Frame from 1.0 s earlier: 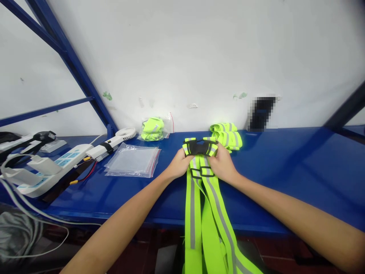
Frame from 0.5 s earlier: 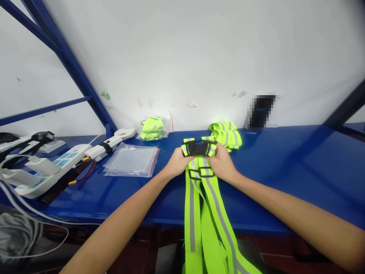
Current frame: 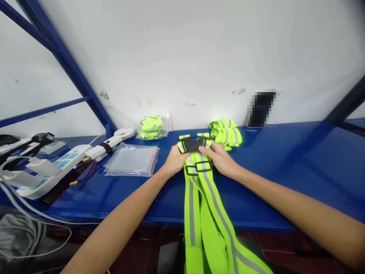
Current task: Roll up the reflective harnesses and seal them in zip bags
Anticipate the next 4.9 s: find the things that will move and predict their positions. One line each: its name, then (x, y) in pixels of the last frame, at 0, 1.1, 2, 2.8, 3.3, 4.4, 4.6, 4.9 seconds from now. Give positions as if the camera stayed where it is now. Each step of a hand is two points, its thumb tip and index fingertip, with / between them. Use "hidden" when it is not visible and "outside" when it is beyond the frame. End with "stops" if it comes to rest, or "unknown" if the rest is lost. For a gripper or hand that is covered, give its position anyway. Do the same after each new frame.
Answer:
left hand: (197, 152)/(197, 145) (198, 151)/(194, 141) (189, 139)/(193, 137) (192, 151)/(189, 137) (194, 152)/(192, 145) (195, 150)/(191, 142) (192, 151)/(189, 143) (193, 152)/(191, 137)
right hand: (198, 147)/(195, 143) (201, 145)/(202, 144) (200, 146)/(201, 144) (201, 150)/(199, 137) (200, 149)/(198, 139) (200, 148)/(198, 136) (203, 140)/(198, 141) (202, 144)/(199, 140)

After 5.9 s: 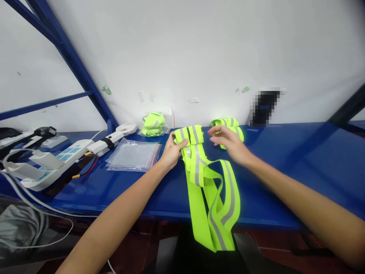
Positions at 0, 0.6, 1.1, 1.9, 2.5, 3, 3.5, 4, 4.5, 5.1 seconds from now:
neon yellow reflective harness: (202, 177) (202, 169) (204, 172) (210, 170) (209, 169) (200, 159) (197, 151) (197, 154) (198, 155) (195, 155)
left hand: (191, 140)/(182, 133) (188, 137)/(178, 132) (192, 140)/(183, 133) (196, 147)/(195, 140) (188, 149)/(196, 136) (198, 146)/(196, 140) (190, 137)/(187, 133) (191, 138)/(188, 131) (193, 139)/(190, 133) (193, 143)/(188, 135)
right hand: (211, 139)/(208, 134) (203, 157)/(199, 143) (200, 155)/(200, 154) (202, 151)/(200, 147) (205, 142)/(202, 143) (203, 147)/(202, 136) (210, 146)/(210, 142) (206, 147)/(209, 148) (205, 148)/(211, 143) (209, 141)/(203, 136)

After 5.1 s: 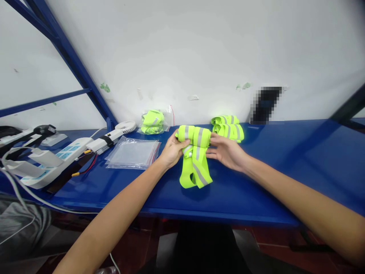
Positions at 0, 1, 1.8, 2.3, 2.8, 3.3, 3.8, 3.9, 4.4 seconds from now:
neon yellow reflective harness: (194, 152) (200, 148) (202, 148) (196, 143) (191, 136) (191, 137) (191, 140) (191, 140) (195, 140)
left hand: (193, 140)/(187, 133) (200, 149)/(198, 140) (201, 152)/(202, 144) (198, 143)/(196, 138) (192, 138)/(193, 132) (193, 138)/(192, 133) (193, 139)/(190, 133) (193, 139)/(190, 134) (197, 142)/(191, 134)
right hand: (208, 139)/(202, 134) (205, 147)/(202, 135) (206, 150)/(202, 135) (206, 150)/(202, 126) (204, 155)/(198, 143) (202, 153)/(195, 142) (202, 156)/(196, 155) stops

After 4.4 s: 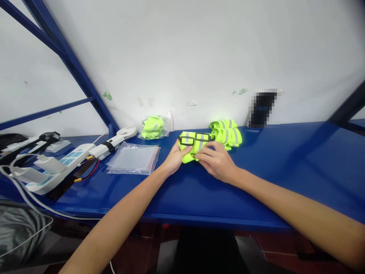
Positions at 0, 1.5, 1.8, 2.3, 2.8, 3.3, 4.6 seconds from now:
neon yellow reflective harness: (193, 145) (199, 152) (199, 152) (203, 151) (201, 157) (201, 151) (204, 154)
clear zip bag with red seal: (134, 158) (134, 158) (134, 158) (134, 158) (137, 159) (161, 149) (178, 151)
left hand: (195, 147)/(190, 139) (195, 144)/(194, 144) (198, 146)/(194, 143) (197, 152)/(196, 142) (146, 182)/(157, 147) (181, 170)/(180, 129) (207, 168)/(203, 137)
right hand: (199, 158)/(195, 159) (198, 153)/(203, 147) (197, 154)/(205, 147) (202, 150)/(202, 140) (199, 154)/(198, 147) (202, 147)/(202, 139) (201, 150)/(208, 144)

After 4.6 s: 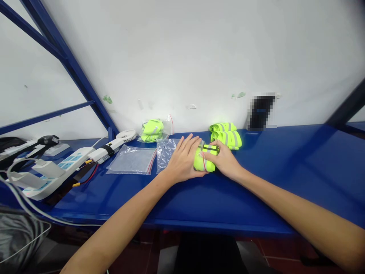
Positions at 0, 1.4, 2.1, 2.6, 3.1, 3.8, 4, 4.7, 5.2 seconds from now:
neon yellow reflective harness: (204, 158) (200, 158) (196, 158) (184, 157) (179, 158) (178, 178) (188, 181) (190, 186) (190, 186)
clear zip bag with red seal: (178, 155) (179, 156) (179, 156) (181, 155) (183, 158) (186, 177) (192, 181) (190, 185) (190, 183)
left hand: (208, 172)/(203, 141) (201, 170)/(201, 147) (205, 169)/(203, 146) (204, 167)/(207, 149) (211, 175)/(212, 150) (165, 133)/(171, 141) (183, 143)/(185, 154) (193, 159)/(194, 161) (189, 158)/(195, 152)
right hand: (202, 154)/(208, 148) (205, 157)/(200, 147) (200, 158)/(205, 148) (202, 161)/(200, 162) (203, 163)/(196, 161) (206, 167)/(202, 177) (205, 160)/(207, 168) (199, 159)/(199, 163) (202, 158)/(203, 163)

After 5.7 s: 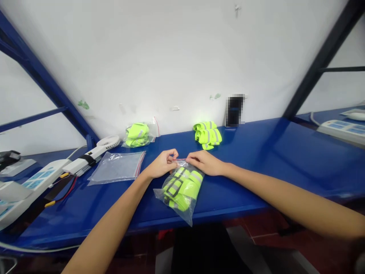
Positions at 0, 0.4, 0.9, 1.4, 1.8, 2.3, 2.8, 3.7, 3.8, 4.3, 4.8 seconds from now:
neon yellow reflective harness: (182, 189) (183, 187) (180, 184) (182, 184) (182, 185) (183, 185) (183, 185) (183, 190) (182, 190) (179, 184) (180, 180)
clear zip bag with red seal: (181, 188) (182, 185) (180, 182) (182, 184) (182, 184) (182, 185) (183, 185) (183, 189) (183, 188) (180, 182) (180, 177)
left hand: (180, 165)/(175, 160) (180, 155)/(178, 159) (180, 153)/(177, 156) (184, 157)/(182, 159) (183, 158)/(182, 159) (183, 156)/(182, 159) (185, 157)/(184, 159) (184, 159)/(183, 162) (183, 158)/(182, 160) (177, 153)/(176, 157) (175, 151)/(174, 154)
right hand: (187, 160)/(188, 165) (188, 156)/(190, 162) (188, 160)/(188, 161) (187, 159)/(186, 161) (187, 159)/(185, 162) (187, 158)/(187, 162) (186, 159)/(186, 161) (187, 161)/(192, 164) (186, 160)/(193, 162) (191, 159)/(199, 159) (194, 157)/(208, 156)

